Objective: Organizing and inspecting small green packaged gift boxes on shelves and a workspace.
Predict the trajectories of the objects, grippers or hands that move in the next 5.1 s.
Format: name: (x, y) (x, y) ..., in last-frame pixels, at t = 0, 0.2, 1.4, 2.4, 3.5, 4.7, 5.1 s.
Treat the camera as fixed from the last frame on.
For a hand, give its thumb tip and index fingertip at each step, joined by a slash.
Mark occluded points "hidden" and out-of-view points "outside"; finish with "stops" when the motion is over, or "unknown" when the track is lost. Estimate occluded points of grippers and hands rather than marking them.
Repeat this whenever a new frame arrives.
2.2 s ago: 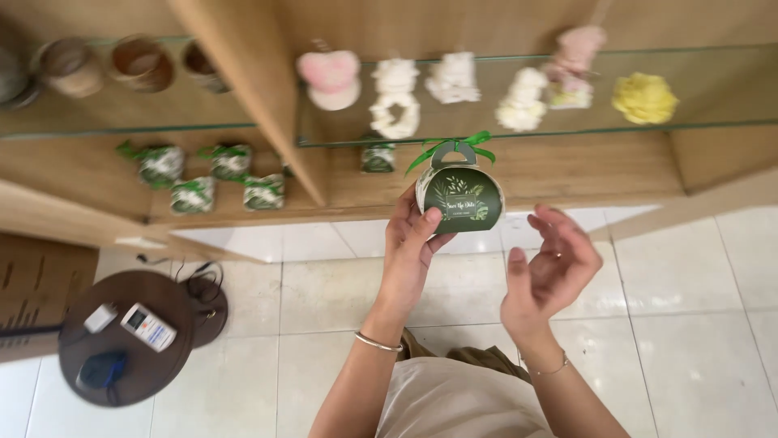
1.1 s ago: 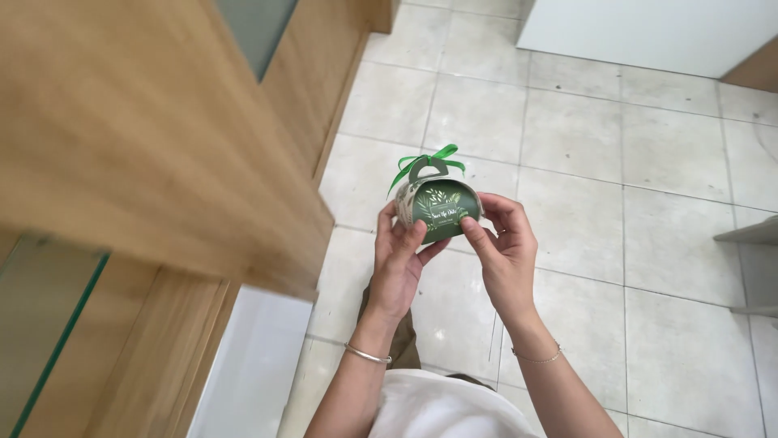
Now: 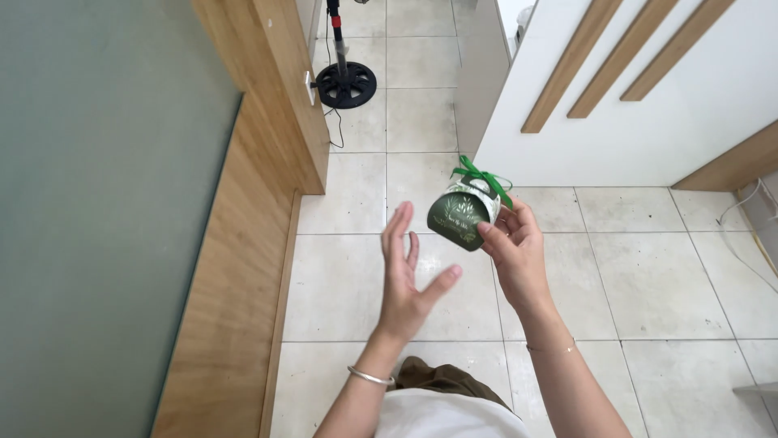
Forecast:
green gift box with ribbon: (464, 214) (450, 137) outside outside outside outside outside
left hand: (460, 271)/(410, 205) (420, 150)/(386, 120) outside outside outside outside outside
right hand: (483, 223)/(496, 192) (471, 135)/(471, 116) outside outside outside outside outside

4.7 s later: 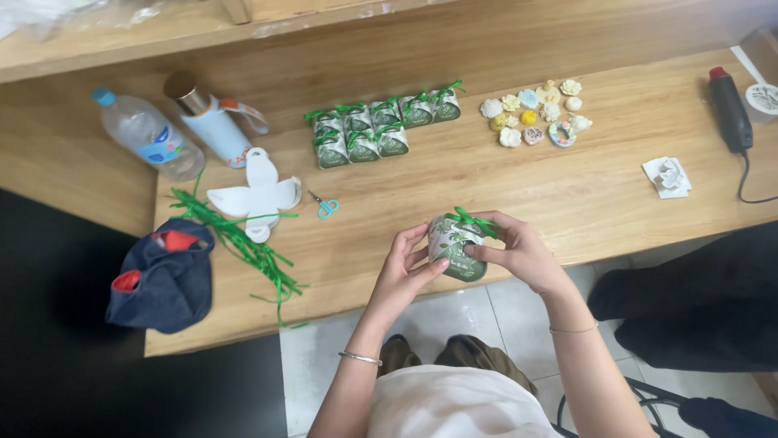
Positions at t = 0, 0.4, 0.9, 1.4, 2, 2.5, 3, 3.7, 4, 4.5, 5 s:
green gift box with ribbon: (458, 246) (454, 161) (422, 137) (418, 132) (419, 129) (419, 129) hidden hidden hidden hidden hidden
left hand: (445, 264)/(428, 229) (420, 241)/(407, 225) (395, 276)/(388, 269) (395, 266)/(387, 259) (392, 239)/(381, 235) (385, 402)/(368, 398) outside outside outside outside outside
right hand: (469, 254)/(463, 222) (464, 171)/(459, 146) (427, 146)/(422, 122) (420, 143)/(421, 110) (408, 152)/(400, 126) (333, 259)/(317, 253) outside outside outside outside outside

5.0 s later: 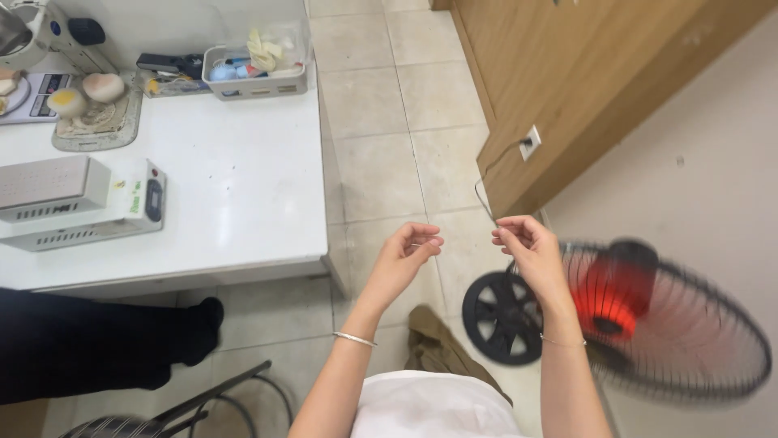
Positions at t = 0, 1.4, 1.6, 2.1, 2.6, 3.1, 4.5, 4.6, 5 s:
left hand: (436, 245)/(437, 235) outside outside outside outside outside outside outside outside
right hand: (501, 233)/(498, 226) outside outside outside outside outside outside outside outside

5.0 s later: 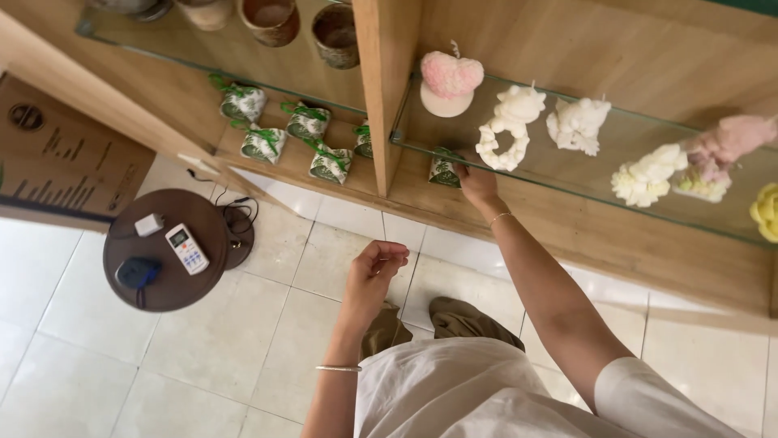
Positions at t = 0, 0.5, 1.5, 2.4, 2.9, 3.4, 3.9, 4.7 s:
green gift box with ribbon: (446, 169) (451, 186) (467, 245) (519, 303) outside outside outside outside
left hand: (398, 258)/(404, 252) (405, 241)/(407, 230) (447, 274)/(439, 211) (528, 294)/(546, 337) (712, 386)/(709, 371) outside outside outside
right hand: (455, 163)/(454, 157) (461, 177)/(466, 172) (522, 219)/(521, 181) (551, 339)/(573, 248) outside outside outside outside

